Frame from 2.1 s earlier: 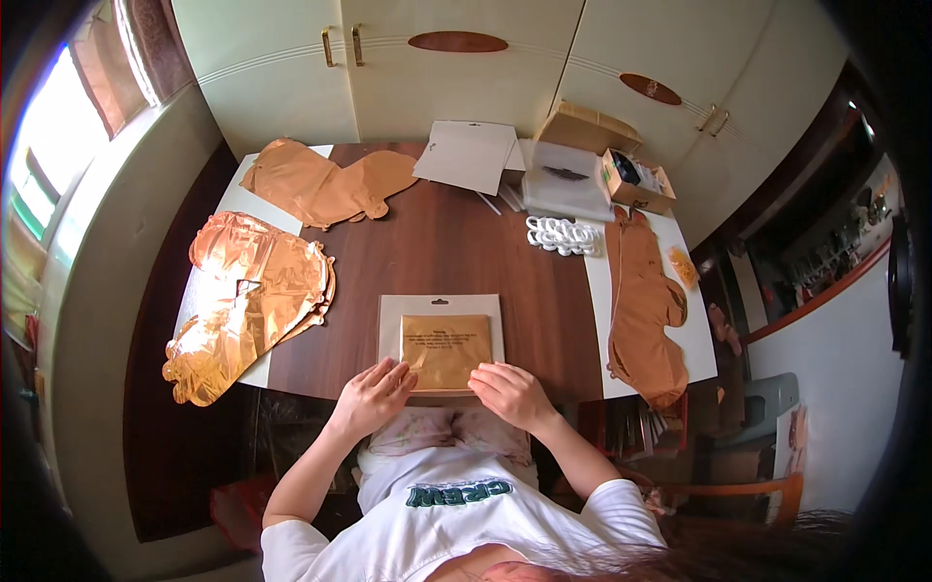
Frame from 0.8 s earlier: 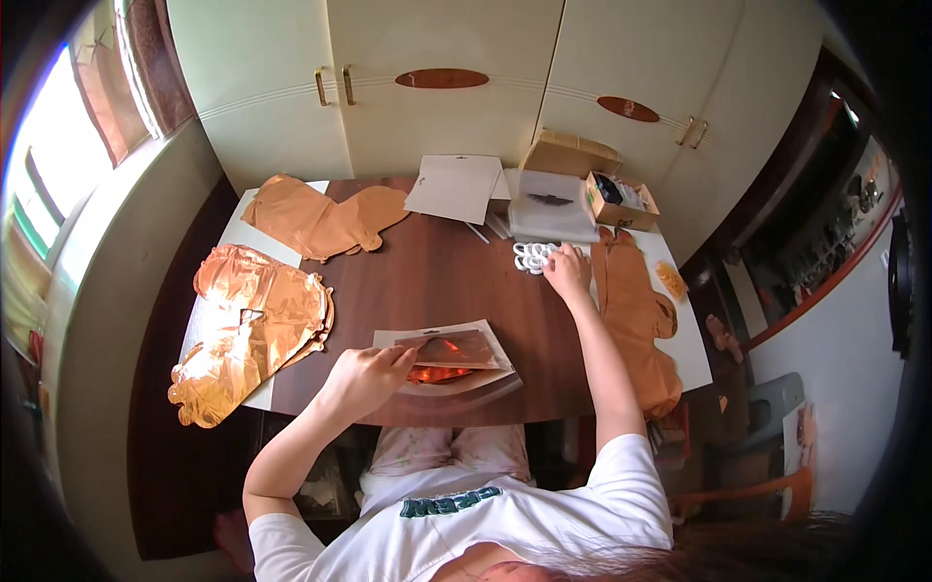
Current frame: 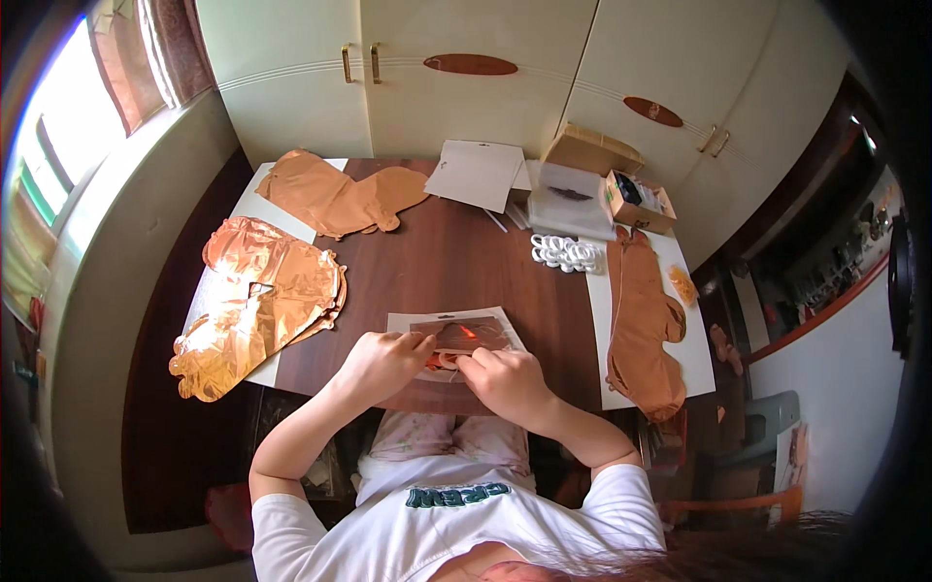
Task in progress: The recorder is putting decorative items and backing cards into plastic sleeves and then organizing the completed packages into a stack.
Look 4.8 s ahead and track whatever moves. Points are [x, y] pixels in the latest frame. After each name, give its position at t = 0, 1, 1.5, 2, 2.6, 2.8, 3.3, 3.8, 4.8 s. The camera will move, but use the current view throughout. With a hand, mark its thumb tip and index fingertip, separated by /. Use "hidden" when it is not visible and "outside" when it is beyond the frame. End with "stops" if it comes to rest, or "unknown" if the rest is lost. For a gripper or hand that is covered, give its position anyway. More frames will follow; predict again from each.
thin translucent straw: [495, 220] [495, 220] [495, 220] [495, 220] [510, 275] [514, 352] [505, 390] [497, 370] [495, 343]
left hand: [417, 358]/[427, 338] [417, 374]/[427, 353] [417, 389]/[420, 372] [420, 390]/[418, 375] [414, 386]/[417, 373] [413, 386]/[418, 372] [441, 381]/[449, 351] [443, 383]/[454, 355] [443, 384]/[442, 345]
right hand: [467, 374]/[465, 369] [455, 450]/[451, 396] [484, 399]/[480, 379] [506, 277]/[507, 275] [521, 287]/[528, 285] [528, 369]/[531, 364] [514, 416]/[512, 411] [493, 408]/[493, 390] [500, 387]/[493, 377]

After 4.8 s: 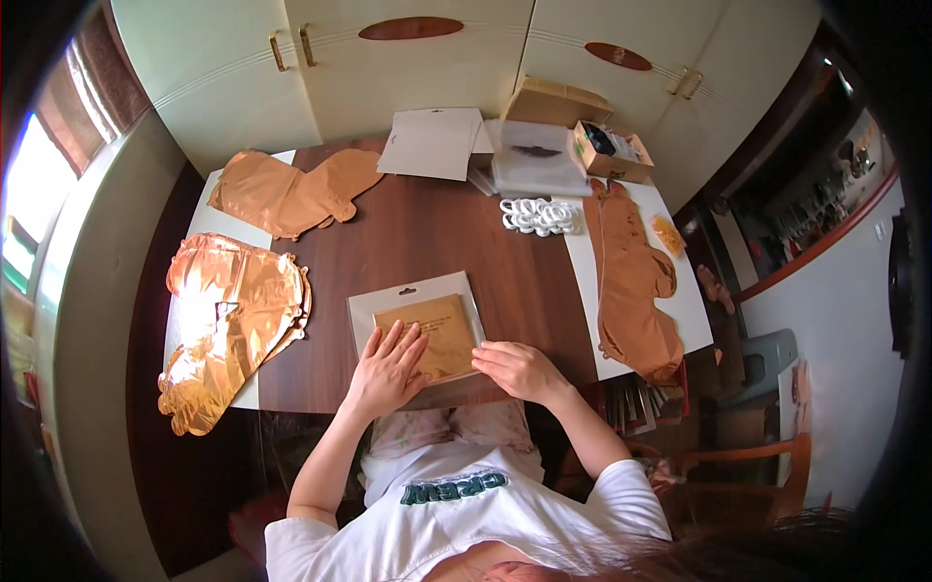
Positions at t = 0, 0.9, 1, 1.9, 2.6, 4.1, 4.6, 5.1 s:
clear sleeve with backing card and folded copper balloon: [422, 333] [424, 324] [426, 322] [426, 324] [429, 326] [435, 353] stops
thin adhesive liner strip: hidden hidden hidden [405, 403] [458, 378] [578, 372] stops
left hand: [428, 376]/[421, 335] [384, 385]/[389, 367] [389, 384]/[392, 366] [388, 386]/[392, 368] [388, 385]/[392, 368] [388, 410]/[390, 404] [384, 401]/[380, 406] [393, 404]/[390, 389]
right hand: [489, 371]/[480, 361] [446, 388]/[442, 380] [409, 409]/[407, 401] [413, 403]/[419, 399] [477, 374]/[477, 375] [504, 390]/[510, 391] [501, 386]/[511, 392] [500, 387]/[496, 384]

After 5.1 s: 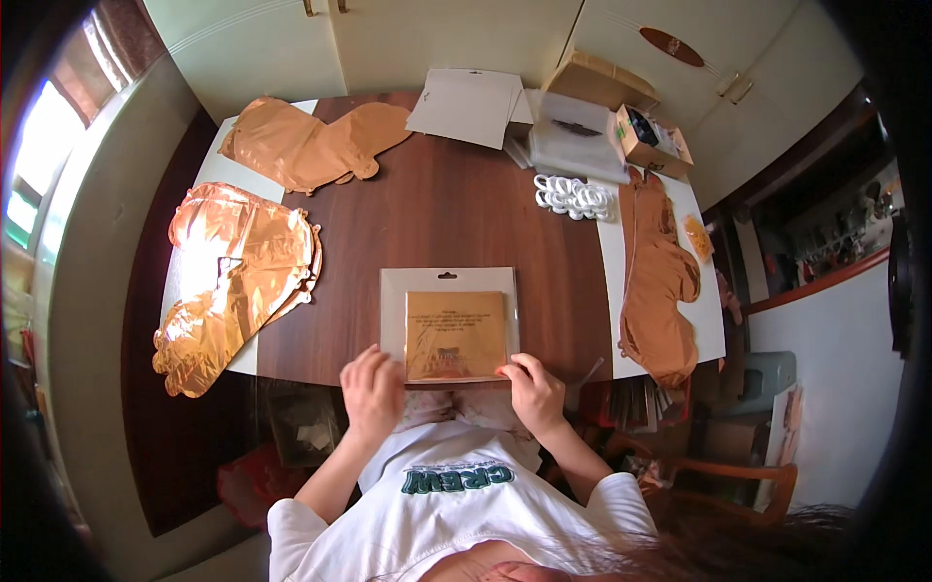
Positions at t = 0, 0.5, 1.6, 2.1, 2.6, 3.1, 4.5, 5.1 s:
clear sleeve with backing card and folded copper balloon: [449, 326] [449, 323] [445, 320] [440, 332] [442, 327] [444, 326] [456, 343] [460, 352]
left hand: [398, 380]/[398, 364] [457, 403]/[460, 366] [452, 404]/[451, 363] [425, 390]/[425, 357] [455, 355]/[423, 303] [454, 354]/[420, 302] [410, 338]/[390, 311] [401, 339]/[390, 325]
right hand: [512, 372]/[510, 369] [505, 378]/[493, 370] [502, 379]/[485, 369] [519, 348]/[502, 340] [475, 338]/[482, 308] [474, 337]/[487, 301] [494, 338]/[496, 329] [523, 337]/[509, 330]

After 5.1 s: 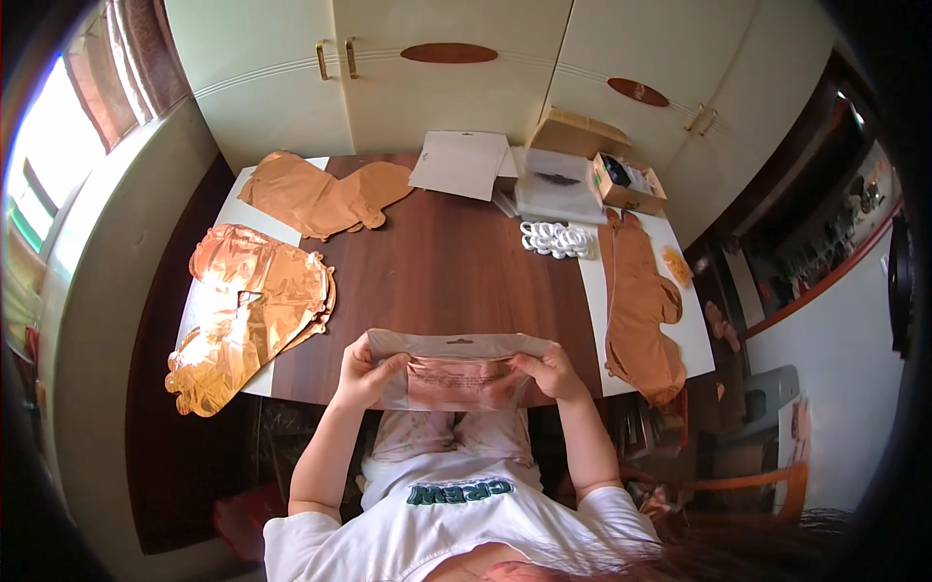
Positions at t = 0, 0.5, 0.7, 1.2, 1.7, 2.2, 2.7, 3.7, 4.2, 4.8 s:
clear sleeve with backing card and folded copper balloon: [459, 370] [527, 448] [627, 478] [659, 436] hidden hidden hidden hidden hidden hidden
thick stack of packaged balloons: hidden hidden hidden hidden [636, 426] [636, 426] [643, 423] [632, 417] [608, 457] [483, 350]
left hand: [408, 357]/[398, 345] [484, 417]/[489, 405] [491, 471]/[499, 463] [495, 568]/[477, 560] [491, 543]/[520, 512] [343, 444]/[351, 447] [283, 448]/[295, 448] [316, 441]/[318, 440] [410, 468]/[410, 433] [433, 364]/[415, 319]
right hand: [514, 356]/[501, 352] [594, 458]/[593, 451] [657, 495]/[662, 483] [668, 459]/[676, 448] [602, 443]/[601, 447] [500, 434]/[510, 421] [603, 426]/[634, 408] [631, 441]/[640, 432] [624, 490]/[633, 488] [509, 361]/[532, 320]

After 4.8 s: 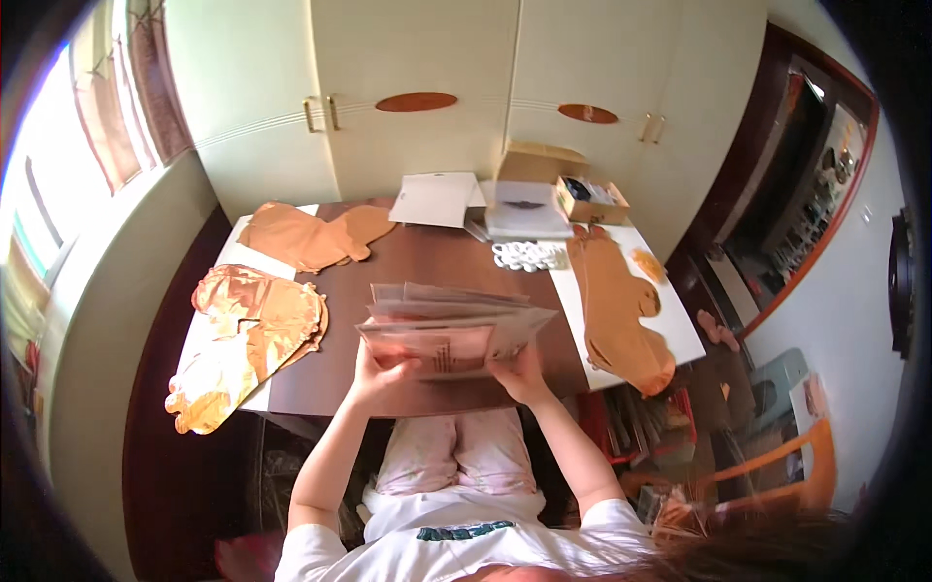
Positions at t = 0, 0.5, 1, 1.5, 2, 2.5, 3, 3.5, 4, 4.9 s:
thick stack of packaged balloons: [453, 332] [441, 346] [441, 325] [448, 365] [404, 366] [402, 296] [432, 304] [405, 297] [423, 311] [446, 312]
packaged copper balloon with backing card: hidden hidden hidden [457, 297] [466, 295] [479, 332] [500, 339] [532, 342] [490, 345] hidden
packaged copper balloon with backing card: hidden hidden hidden hidden [412, 288] [428, 306] [442, 321] [454, 334] hidden hidden
left hand: [417, 370]/[398, 332] [419, 374]/[367, 311] [418, 352]/[382, 304] [419, 382]/[409, 368] [364, 368]/[360, 359] [365, 298]/[381, 300] [395, 308]/[412, 307] [363, 308]/[375, 307] [381, 308]/[388, 312] [416, 305]/[401, 292]
right hand: [490, 363]/[507, 322] [519, 335]/[517, 295] [513, 299]/[513, 295] [524, 280]/[524, 283] [526, 273]/[527, 274] [510, 277]/[517, 271] [528, 288]/[527, 280] [569, 284]/[564, 277] [469, 277]/[479, 271] [479, 294]/[479, 270]

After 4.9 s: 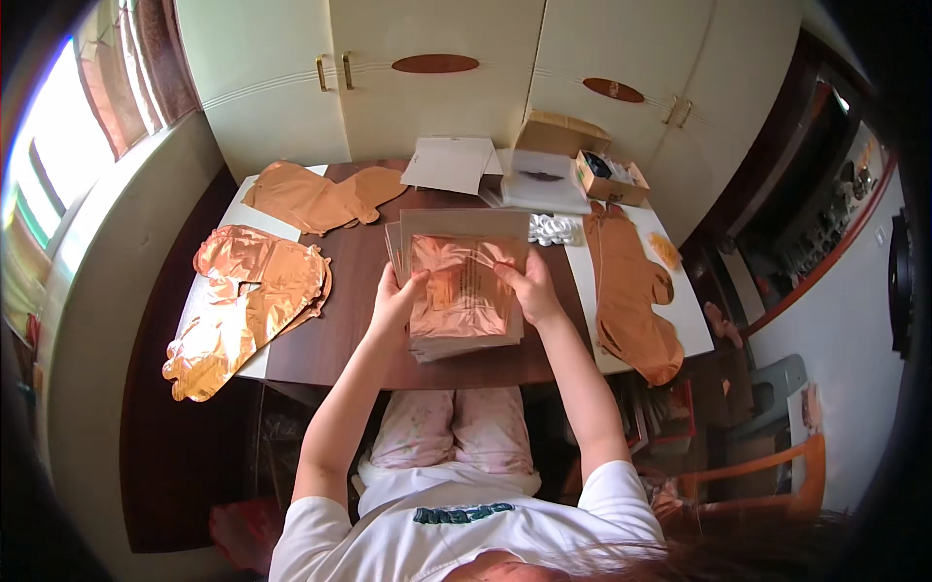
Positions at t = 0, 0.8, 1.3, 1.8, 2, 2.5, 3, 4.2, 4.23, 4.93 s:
thick stack of packaged balloons: [462, 285] [460, 293] [463, 300] [466, 300] [466, 300] [466, 301] [464, 301] [424, 320] [425, 320] [432, 316]
small bunch of packaged balloons: hidden hidden hidden hidden hidden hidden hidden [642, 399] [642, 399] [656, 442]
left hand: [428, 274]/[413, 259] [433, 326]/[414, 293] [435, 339]/[418, 307] [403, 337]/[384, 302] [404, 339]/[386, 306] [405, 340]/[386, 313] [401, 331]/[389, 322] [396, 318]/[385, 315] [394, 318]/[379, 314] [482, 430]/[491, 382]
right hand: [495, 267]/[497, 242] [473, 315]/[478, 299] [475, 320]/[483, 302] [479, 319]/[485, 308] [482, 318]/[490, 311] [478, 321]/[491, 305] [479, 321]/[493, 304] [618, 411]/[632, 404] [626, 416]/[641, 408] [696, 472]/[699, 475]

